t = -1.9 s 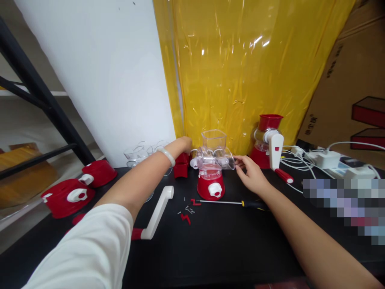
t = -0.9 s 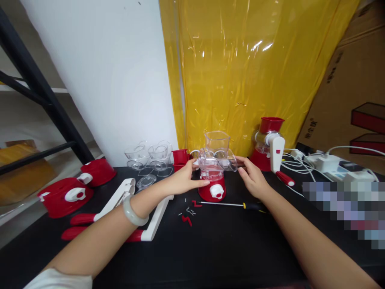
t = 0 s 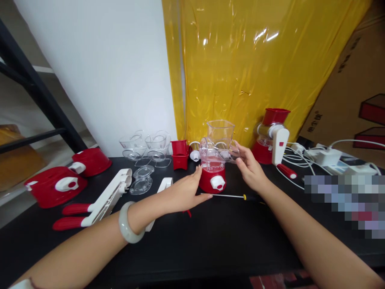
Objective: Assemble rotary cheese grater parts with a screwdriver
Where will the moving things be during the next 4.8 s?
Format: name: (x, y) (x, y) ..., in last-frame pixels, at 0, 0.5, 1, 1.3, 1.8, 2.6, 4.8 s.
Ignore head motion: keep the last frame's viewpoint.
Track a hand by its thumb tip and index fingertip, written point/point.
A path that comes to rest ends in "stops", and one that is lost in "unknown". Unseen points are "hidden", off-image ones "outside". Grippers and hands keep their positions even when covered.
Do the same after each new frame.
clear plastic grater housing: (218, 144) (220, 144) (219, 145) (216, 145) (217, 147) (246, 141) (235, 167)
red grater base with white knob: (212, 180) (214, 179) (215, 179) (215, 179) (217, 179) (211, 173) (76, 147)
left hand: (211, 196)/(205, 167) (212, 199)/(204, 167) (210, 196)/(201, 166) (211, 197)/(203, 167) (211, 200)/(203, 168) (207, 190)/(200, 158) (89, 145)/(66, 136)
right hand: (235, 159)/(233, 144) (236, 153)/(237, 143) (205, 133)/(217, 123) (207, 136)/(215, 123) (207, 138)/(212, 123) (249, 136)/(239, 114) (239, 165)/(249, 145)

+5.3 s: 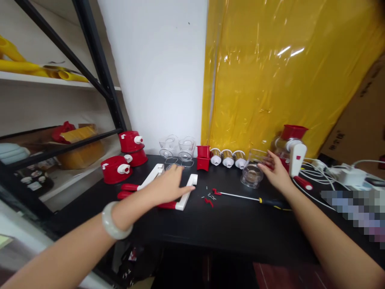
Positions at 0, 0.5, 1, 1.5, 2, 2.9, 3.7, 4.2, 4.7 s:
clear plastic grater housing: (255, 168) (262, 165) (258, 155) stops
white crank handle with red grip: (185, 196) (184, 189) (188, 176) (191, 177) (190, 175) (190, 175) (192, 177) (193, 177) (192, 180)
black and yellow screwdriver: (260, 200) (260, 200) (260, 200) (260, 199) (253, 162) (243, 169) (241, 169) stops
left hand: (193, 184)/(184, 169) (192, 179)/(192, 171) (198, 172)/(199, 163) (201, 172)/(200, 163) (201, 169)/(199, 162) (196, 168)/(194, 161) (197, 171)/(195, 163) (199, 171)/(195, 163) (199, 172)/(193, 158)
right hand: (258, 164)/(266, 151) (267, 161)/(267, 149) (264, 152)/(268, 140) (271, 205)/(268, 197) (262, 169)/(266, 166) (255, 167)/(257, 170) (253, 167)/(255, 170) (250, 167)/(254, 171) (251, 171)/(254, 171)

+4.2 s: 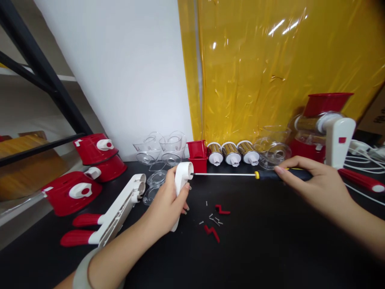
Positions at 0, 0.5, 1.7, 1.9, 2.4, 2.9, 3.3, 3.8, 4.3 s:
black and yellow screwdriver: (257, 175) (257, 178) (262, 175) stops
left hand: (190, 184)/(183, 170) (190, 186)/(181, 163) (190, 186)/(181, 162) (190, 186)/(180, 161) (190, 186)/(183, 162) stops
right hand: (275, 170)/(278, 173) (279, 177)/(283, 176) (285, 169)/(286, 169) (286, 169)/(288, 170) (283, 167)/(287, 170) (283, 164)/(287, 171) (289, 169)/(291, 170) stops

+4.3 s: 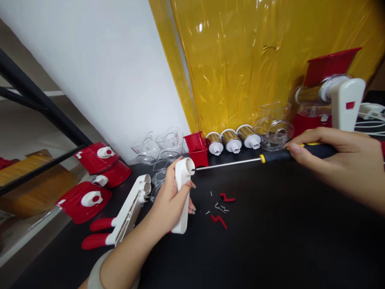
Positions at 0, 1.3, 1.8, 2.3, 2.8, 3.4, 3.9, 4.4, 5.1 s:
white crank handle with red grip: (182, 197) (183, 201) (182, 205) (182, 203) (186, 210) (193, 194) (199, 196) (189, 194) (191, 195)
black and yellow screwdriver: (263, 159) (260, 159) (257, 161) (254, 164) (260, 166) (254, 154) (259, 155) (253, 156) (252, 157)
left hand: (190, 181)/(181, 160) (194, 184)/(187, 165) (192, 190)/(187, 169) (192, 188)/(182, 166) (199, 194)/(189, 171) (198, 170)/(193, 164) (201, 165)/(201, 165) (192, 163)/(194, 165) (194, 163)/(193, 163)
right hand: (290, 147)/(292, 150) (295, 134)/(280, 144) (280, 148)/(285, 153) (273, 145)/(268, 156) (278, 149)/(294, 165) (275, 117)/(277, 147) (275, 139)/(282, 152) (268, 143)/(280, 147) (264, 141)/(275, 152)

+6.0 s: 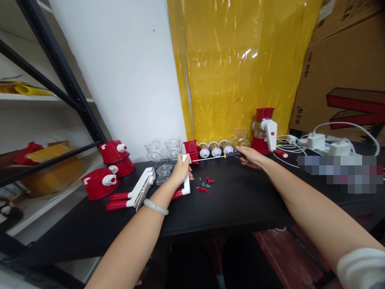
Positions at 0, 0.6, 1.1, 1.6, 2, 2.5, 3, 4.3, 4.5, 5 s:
black and yellow screwdriver: (225, 156) (226, 154) (224, 153) (224, 154) (223, 154) (223, 153) (225, 153) (226, 147) stops
left hand: (189, 156)/(188, 156) (189, 155)/(188, 155) (188, 154)/(187, 155) (189, 155)/(187, 155) (188, 154)/(186, 155) (189, 154)/(186, 154) (188, 153)/(187, 154) (187, 150)/(185, 149) (188, 150)/(186, 149) (189, 151)/(187, 151)
right hand: (234, 146)/(239, 153) (237, 142)/(236, 151) (237, 147)/(240, 142) (233, 145)/(237, 150) (232, 148)/(236, 148) (232, 147)/(235, 148) (234, 142)/(237, 150) (239, 145)/(237, 138) (241, 136)/(237, 146) (242, 143)/(244, 136)

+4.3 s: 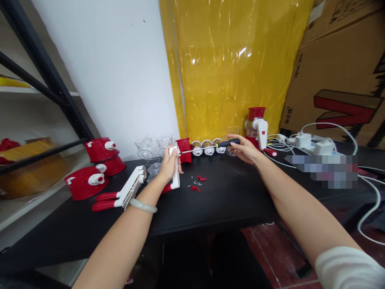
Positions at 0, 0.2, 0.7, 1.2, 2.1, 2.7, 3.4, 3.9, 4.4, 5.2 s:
left hand: (178, 148)/(176, 147) (179, 148)/(178, 147) (180, 149)/(179, 149) (179, 149)/(178, 150) (180, 149)/(179, 150) (182, 150)/(181, 151) stops
right hand: (230, 144)/(229, 137) (232, 135)/(229, 144) (233, 142)/(235, 135) (231, 139)/(233, 140) (234, 136)/(232, 142) (239, 132)/(236, 140) (233, 137)/(234, 141) (233, 136)/(234, 143) (233, 136)/(234, 144) (234, 139)/(236, 139)

